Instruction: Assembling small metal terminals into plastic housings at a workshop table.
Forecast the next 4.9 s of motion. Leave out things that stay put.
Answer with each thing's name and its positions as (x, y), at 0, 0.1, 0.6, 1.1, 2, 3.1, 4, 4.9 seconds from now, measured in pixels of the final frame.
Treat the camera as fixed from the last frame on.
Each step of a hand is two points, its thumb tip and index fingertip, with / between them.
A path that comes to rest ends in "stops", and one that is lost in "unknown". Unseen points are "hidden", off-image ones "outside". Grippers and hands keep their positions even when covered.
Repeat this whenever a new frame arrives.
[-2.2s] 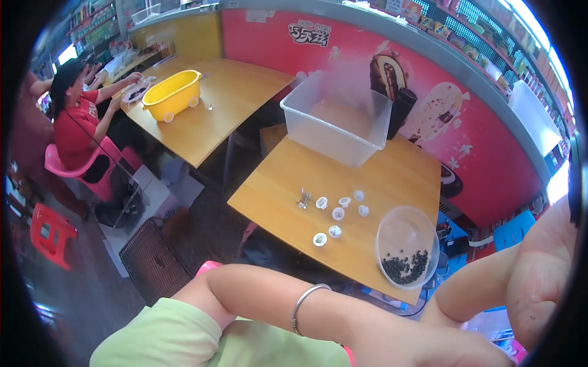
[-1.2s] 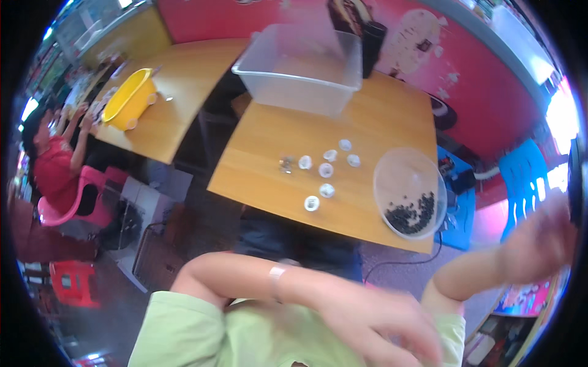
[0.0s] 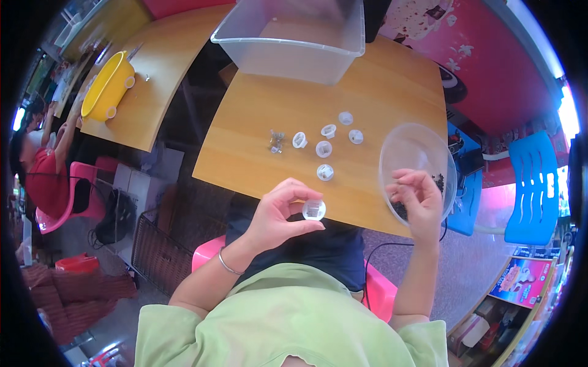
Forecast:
round white plastic housing: (314, 210) (316, 214) (320, 214) (318, 213) (333, 222) (328, 211) stops
small black metal terminal: hidden hidden (347, 205) (343, 203) (364, 202) (345, 209) (329, 205) hidden
left hand: (322, 223)/(322, 195) (325, 228)/(326, 199) (323, 227)/(321, 195) (317, 207)/(318, 198) (334, 216)/(338, 210) (322, 215)/(323, 202) (321, 219)/(322, 203) (323, 225)/(324, 214)
right hand: (403, 183)/(403, 177) (385, 191)/(386, 187) (352, 209)/(353, 200) (345, 208)/(348, 197) (367, 204)/(368, 195) (346, 214)/(352, 204) (334, 209)/(338, 202) (332, 215)/(334, 202)

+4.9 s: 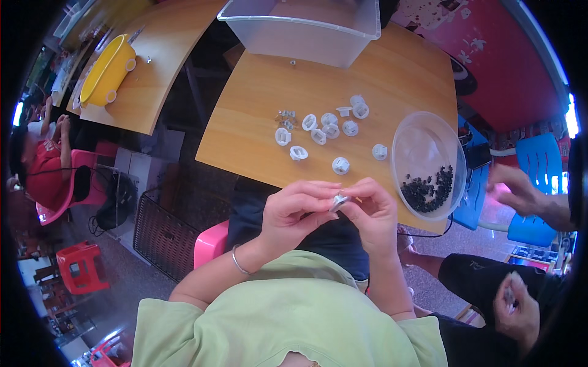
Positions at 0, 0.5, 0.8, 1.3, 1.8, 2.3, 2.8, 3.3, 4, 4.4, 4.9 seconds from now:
round white plastic housing: (338, 202) (334, 206) (333, 209) (329, 199) (325, 194) (325, 193) (326, 192) (326, 197) (331, 202) (336, 193) (349, 185)
left hand: (335, 214)/(337, 202) (333, 215)/(330, 211) (331, 217)/(326, 216) (323, 210)/(322, 201) (321, 200)/(320, 181) (322, 200)/(321, 181) (322, 202)/(320, 194) (320, 205)/(319, 200) (323, 212)/(323, 207) (326, 200)/(331, 193) (339, 187)/(346, 175)
right hand: (344, 203)/(348, 190) (337, 210)/(343, 196) (332, 215)/(346, 204) (338, 202)/(344, 191) (340, 188)/(336, 180) (335, 190)/(335, 180) (329, 196)/(340, 189) (328, 204)/(341, 198) (331, 208)/(347, 203) (341, 198)/(351, 191) (353, 188)/(357, 177)

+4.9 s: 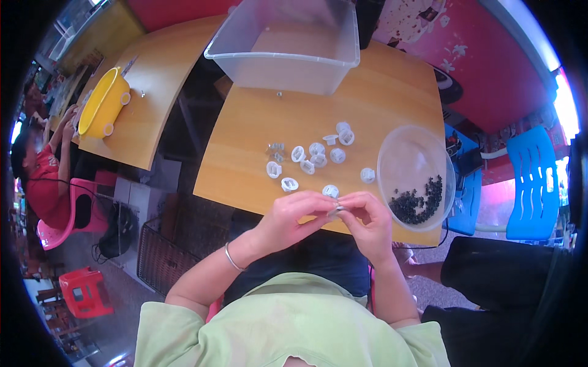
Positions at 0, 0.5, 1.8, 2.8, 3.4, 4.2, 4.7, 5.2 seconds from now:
round white plastic housing: (337, 210) (342, 199) (336, 203) (338, 199) (339, 205) (314, 49) (359, 50) (403, 111)
left hand: (328, 213)/(333, 201) (326, 201)/(332, 183) (326, 213)/(329, 197) (325, 198)/(326, 181) (283, 112)/(285, 103) (273, 165)/(274, 152) (291, 142)/(287, 125) (278, 150)/(278, 137)
right hand: (342, 212)/(345, 202) (351, 196)/(352, 191) (351, 194)/(345, 194) (349, 191)/(347, 190) (347, 198)/(347, 195) (324, 42)/(329, 40) (371, 50)/(371, 53) (413, 110)/(417, 109)

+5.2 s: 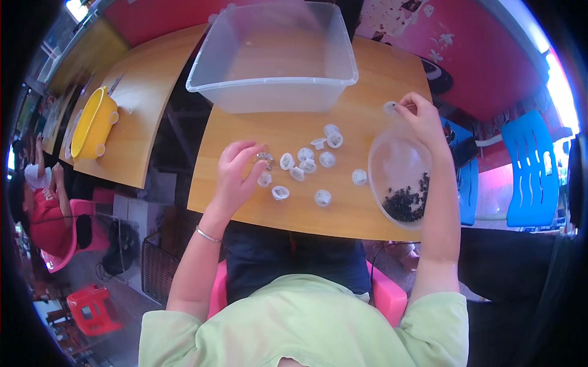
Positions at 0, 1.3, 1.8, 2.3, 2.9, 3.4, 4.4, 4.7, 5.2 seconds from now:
round white plastic housing: (390, 108) (391, 150) stops
round white plastic housing: (265, 179) (267, 178) (265, 199) (267, 212) (273, 216) (277, 218) (281, 219) (287, 220) (292, 221)
small black metal terminal: hidden hidden hidden hidden (384, 199) (326, 211) (322, 213) (324, 211) (311, 215)
left hand: (266, 161)/(265, 147) (261, 181)/(260, 178) (258, 200)/(254, 199) (263, 219)/(268, 184) (276, 227)/(268, 202) (280, 230)/(269, 205) (273, 226)/(275, 205) (280, 229)/(277, 210) (286, 228)/(285, 211)
right hand: (401, 106)/(406, 105) (397, 188)/(400, 184) (399, 183)/(400, 177) (413, 178)/(411, 175) (388, 196)/(388, 189) (330, 211)/(327, 199) (326, 211)/(326, 200) (326, 210)/(328, 197) (316, 218)/(317, 211)

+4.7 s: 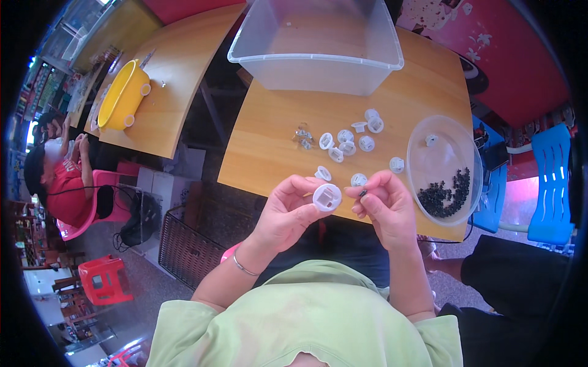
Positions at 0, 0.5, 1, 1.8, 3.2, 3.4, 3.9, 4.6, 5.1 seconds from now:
round white plastic housing: (327, 197) (331, 199) (331, 200) (332, 201) (332, 205) (328, 202) (333, 199) (362, 205) (358, 202)
small black metal terminal: (363, 193) (350, 196) (340, 195) (337, 196) hidden hidden hidden (363, 200) (360, 197)
left hand: (317, 207)/(317, 187) (324, 207)/(324, 188) (328, 212)/(325, 195) (329, 214)/(325, 204) (331, 210)/(322, 211) (329, 208)/(318, 207) (328, 207)/(327, 204) (355, 207)/(355, 201) unknown
right hand: (366, 191)/(369, 178) (354, 200)/(356, 191) (345, 197)/(348, 191) (341, 195)/(346, 187) (341, 208)/(348, 200) (338, 207)/(345, 199) (342, 201)/(350, 193) (376, 198)/(372, 195) (371, 192)/(366, 192)

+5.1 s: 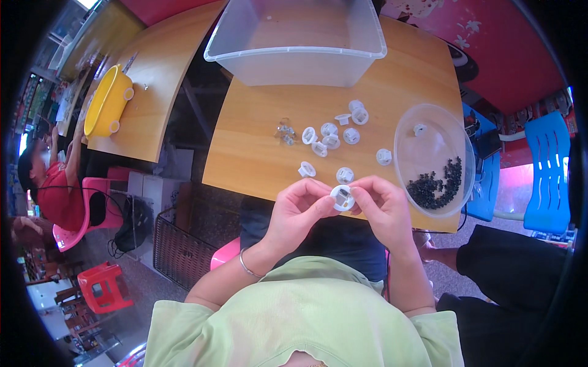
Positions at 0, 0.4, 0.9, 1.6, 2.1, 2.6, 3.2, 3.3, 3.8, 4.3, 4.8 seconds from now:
round white plastic housing: (343, 198) (337, 199) (371, 187) (421, 142) stops
round white plastic housing: (309, 136) (309, 136) (309, 136) (307, 138) (303, 179) (317, 202) (318, 199) (317, 199) (317, 196) (320, 190) (318, 204)
right hand: (356, 187)/(352, 188) (354, 187)/(350, 188) (379, 178)/(383, 174) (436, 169)/(437, 166) (419, 179)/(420, 174) (428, 174)/(425, 167) (355, 197)/(354, 189) (355, 197)/(354, 188) (357, 194)/(356, 186) (359, 193)/(357, 181) (356, 196)/(353, 189)

